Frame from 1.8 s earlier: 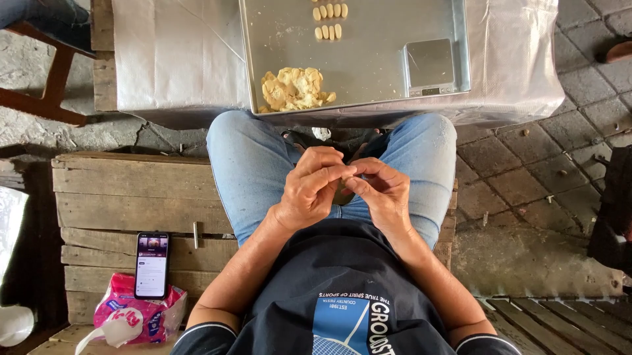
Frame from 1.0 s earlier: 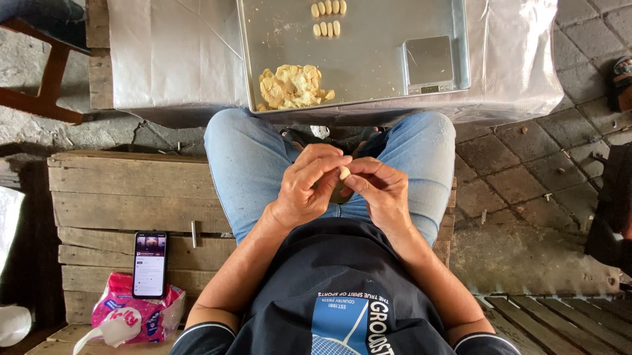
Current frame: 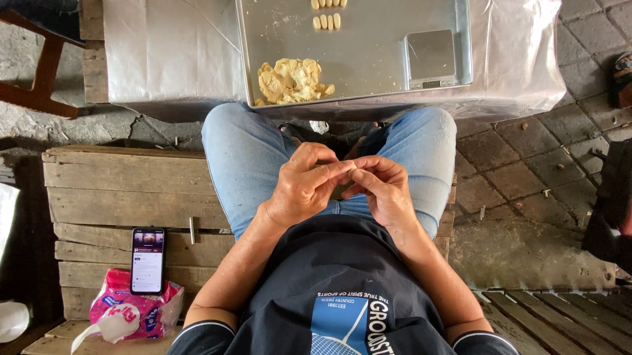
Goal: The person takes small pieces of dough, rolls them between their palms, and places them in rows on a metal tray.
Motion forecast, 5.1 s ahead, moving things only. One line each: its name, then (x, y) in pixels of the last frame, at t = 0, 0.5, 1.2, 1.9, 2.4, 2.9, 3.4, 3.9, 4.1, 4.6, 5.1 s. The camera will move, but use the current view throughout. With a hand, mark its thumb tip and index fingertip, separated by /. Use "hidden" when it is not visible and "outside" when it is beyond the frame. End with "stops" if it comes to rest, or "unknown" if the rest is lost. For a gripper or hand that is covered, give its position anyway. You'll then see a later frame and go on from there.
small oval dough piece: (351, 173) (352, 171) (354, 169) (344, 168) (343, 169) (342, 169) (341, 170) (335, 180) stops
left hand: (343, 169)/(348, 165) (347, 179)/(351, 169) (348, 174)/(351, 163) (318, 154)/(331, 111) (355, 193)/(367, 125) (363, 188)/(378, 165) (345, 174)/(355, 155) (345, 184)/(341, 184) (342, 184)/(344, 181) (342, 184)/(345, 177) (342, 186)/(341, 188)
right hand: (353, 172)/(351, 166) (349, 177)/(349, 173) (361, 171)/(355, 167) (344, 172)/(345, 160) (371, 191)/(393, 99) (373, 166)/(383, 105) (345, 180)/(342, 171) (346, 183)/(331, 176) (344, 184)/(332, 177) (338, 182)/(338, 180) (340, 185)/(332, 175)

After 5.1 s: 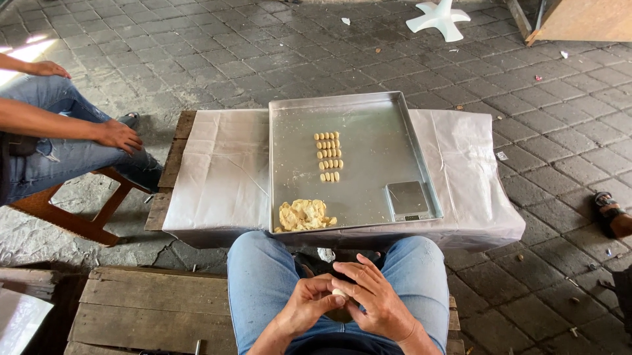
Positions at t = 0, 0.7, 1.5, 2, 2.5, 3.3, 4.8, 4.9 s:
right hand: (341, 293)/(334, 283) (342, 294)/(336, 291) (337, 292)/(334, 285) (335, 297)/(335, 288) (336, 297)/(335, 289) (333, 302)/(334, 287) (334, 307)/(331, 291) (334, 307)/(334, 293)

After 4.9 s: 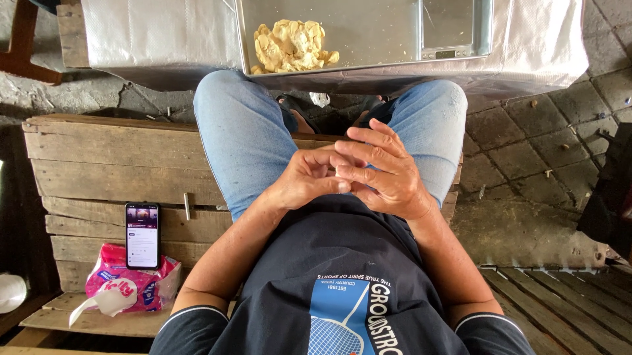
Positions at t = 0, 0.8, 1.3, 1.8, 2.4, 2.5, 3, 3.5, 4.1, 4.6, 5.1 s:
left hand: (353, 184)/(353, 176) (350, 187)/(351, 176) (355, 185)/(356, 175) (354, 188)/(357, 180) (353, 188)/(356, 182) (355, 183)/(357, 182) (351, 181)/(355, 177) (297, 103)/(336, 84) (291, 103)/(346, 60) (274, 108)/(362, 76) (287, 100)/(353, 62)
right hand: (335, 182)/(335, 168) (331, 181)/(333, 168) (337, 186)/(332, 161) (334, 184)/(338, 168) (334, 183)/(338, 171) (337, 181)/(335, 170) (340, 176)/(336, 167) (325, 166)/(310, 145) (322, 243)/(309, 136) (304, 230)/(295, 132) (319, 192)/(332, 92)

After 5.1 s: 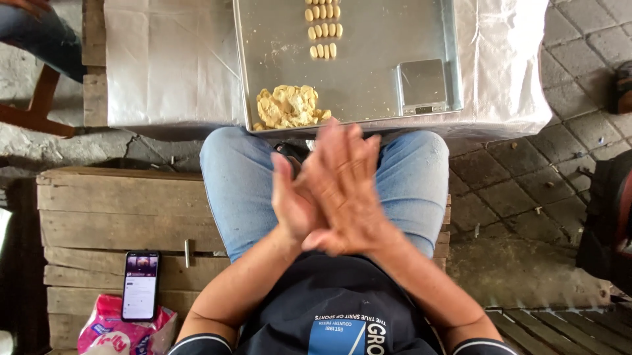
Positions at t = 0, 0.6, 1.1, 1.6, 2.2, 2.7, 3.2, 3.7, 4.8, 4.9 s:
left hand: (286, 156)/(342, 123) (262, 155)/(320, 110) (292, 161)/(341, 120) (275, 166)/(324, 129) (279, 196)/(321, 116) (297, 140)/(316, 64) (311, 122)/(330, 74) (315, 114)/(335, 82) (311, 84)/(332, 69) (319, 100)/(341, 86)
right hand: (315, 237)/(324, 152) (306, 248)/(310, 165) (294, 260)/(288, 174) (307, 238)/(311, 152) (349, 179)/(360, 102) (338, 172)/(337, 107) (360, 132)/(352, 81) (349, 109)/(340, 71) (326, 108)/(325, 80) (341, 83)/(345, 54)

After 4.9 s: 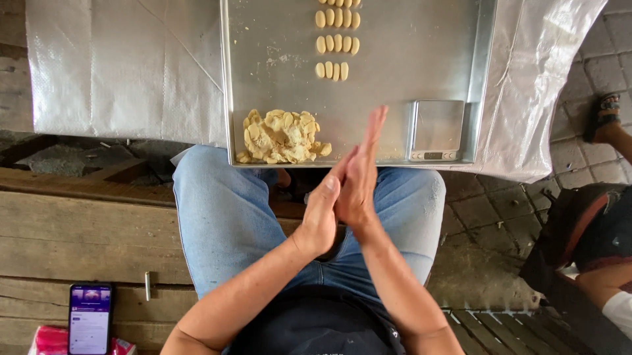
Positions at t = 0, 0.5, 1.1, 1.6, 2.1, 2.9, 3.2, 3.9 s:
small oval dough piece: hidden (327, 155) (362, 70) (353, 71) stops
left hand: (329, 167)/(355, 145) (304, 131)/(342, 121) (298, 142)/(331, 126) (297, 139)/(316, 118) (281, 142)/(282, 120) (269, 138)/(270, 119) (260, 139)/(256, 124) (286, 144)/(284, 132)
right hand: (361, 164)/(369, 118) (332, 160)/(332, 148) (362, 78)/(367, 69) (359, 86)/(359, 76) (371, 86)/(372, 77) (363, 109)/(361, 102) (318, 146)/(314, 142) (305, 128)/(294, 118)

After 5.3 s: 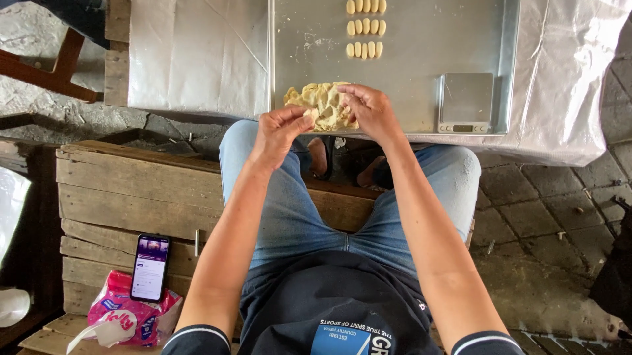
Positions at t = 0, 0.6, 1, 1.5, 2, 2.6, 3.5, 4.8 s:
small rough dough lump: (311, 115) (352, 164) (356, 158) (356, 160) (355, 160) (346, 176) (357, 173) (344, 173)
left hand: (316, 119)/(316, 112) (341, 156)/(342, 147) (334, 112)/(331, 104) (333, 105)/(326, 106) (329, 148)/(329, 144) (344, 173)/(345, 171) (343, 176)/(343, 165) (346, 172)/(344, 168)
right hand: (347, 100)/(336, 92) (357, 159)/(354, 154) (364, 154)/(358, 149) (364, 156)/(356, 151) (360, 159)/(355, 153) (348, 185)/(348, 167) (361, 170)/(359, 164) (345, 179)/(349, 169)

